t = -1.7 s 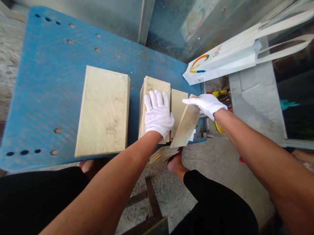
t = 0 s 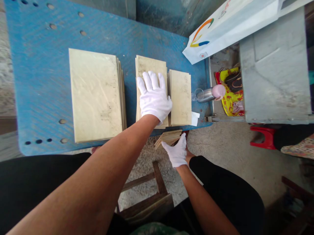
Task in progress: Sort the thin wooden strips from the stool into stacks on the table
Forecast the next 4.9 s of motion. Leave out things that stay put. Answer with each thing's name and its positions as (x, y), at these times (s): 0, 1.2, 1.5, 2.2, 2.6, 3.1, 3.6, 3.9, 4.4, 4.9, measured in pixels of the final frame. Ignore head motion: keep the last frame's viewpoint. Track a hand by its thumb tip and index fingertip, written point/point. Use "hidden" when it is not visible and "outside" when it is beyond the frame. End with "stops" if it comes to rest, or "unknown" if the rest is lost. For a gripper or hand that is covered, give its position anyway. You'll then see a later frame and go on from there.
thin pale wooden strip: hidden (170, 140) (171, 143) (183, 142) (194, 132) (184, 117) (184, 124) (183, 121) (184, 122) (182, 115)
right hand: (163, 143)/(185, 134) (160, 142)/(185, 134) (164, 142)/(187, 135) (184, 138)/(216, 133) (195, 125)/(232, 115) (182, 94)/(203, 82) (175, 99)/(188, 91) (185, 116)/(201, 109) (194, 138)/(186, 139) (189, 133)/(182, 130)

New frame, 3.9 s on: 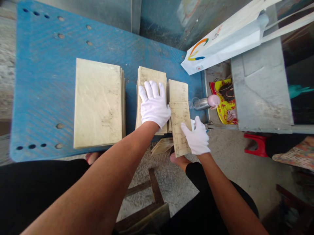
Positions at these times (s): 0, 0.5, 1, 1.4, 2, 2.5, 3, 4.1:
thin pale wooden strip: (181, 129) (182, 129) (180, 122) (178, 110) (178, 106) (177, 103) (178, 104) (179, 106)
left hand: (168, 106)/(162, 84) (169, 105)/(162, 84) (167, 105)/(161, 84) (167, 105)/(161, 84) (169, 103)/(160, 84) (171, 99)/(160, 84) (172, 101)/(160, 84) (171, 103)/(161, 84)
right hand: (183, 124)/(198, 117) (192, 145)/(183, 145) (187, 140)/(180, 137) (183, 130)/(179, 126) (180, 123)/(178, 127) (169, 104)/(185, 99) (170, 104)/(189, 98) (198, 117)/(199, 114)

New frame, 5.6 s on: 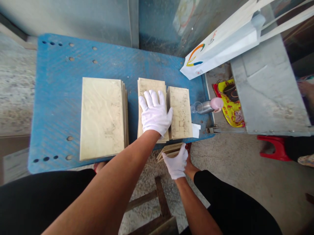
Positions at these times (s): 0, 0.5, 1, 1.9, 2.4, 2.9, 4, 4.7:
thin pale wooden strip: (173, 153) (184, 158) (183, 141) (182, 113) stops
thin pale wooden strip: hidden hidden hidden hidden hidden hidden (171, 151) (185, 156)
right hand: (165, 153)/(185, 144) (189, 150)/(212, 140) unknown

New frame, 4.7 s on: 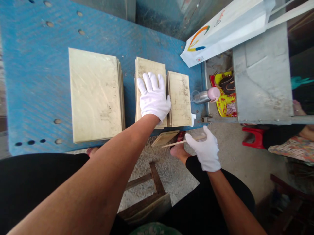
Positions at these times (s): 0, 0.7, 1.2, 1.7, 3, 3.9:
thin pale wooden strip: (181, 142) (188, 108) (184, 104) (181, 101) stops
right hand: (187, 135)/(205, 127) (188, 82)/(196, 86) unknown

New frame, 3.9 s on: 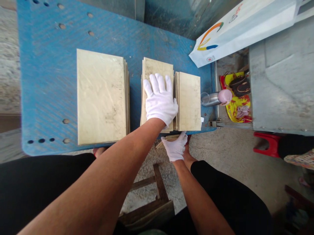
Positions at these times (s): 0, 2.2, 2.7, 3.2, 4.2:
thin pale wooden strip: (170, 140) hidden (185, 101) (185, 97) (185, 97)

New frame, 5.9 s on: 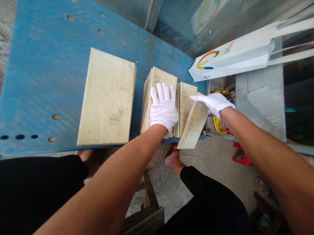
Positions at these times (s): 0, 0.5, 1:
thin pale wooden strip: (194, 123) (190, 112) (189, 110)
right hand: (195, 97)/(202, 98) (180, 87)/(194, 89) (182, 80)/(192, 83)

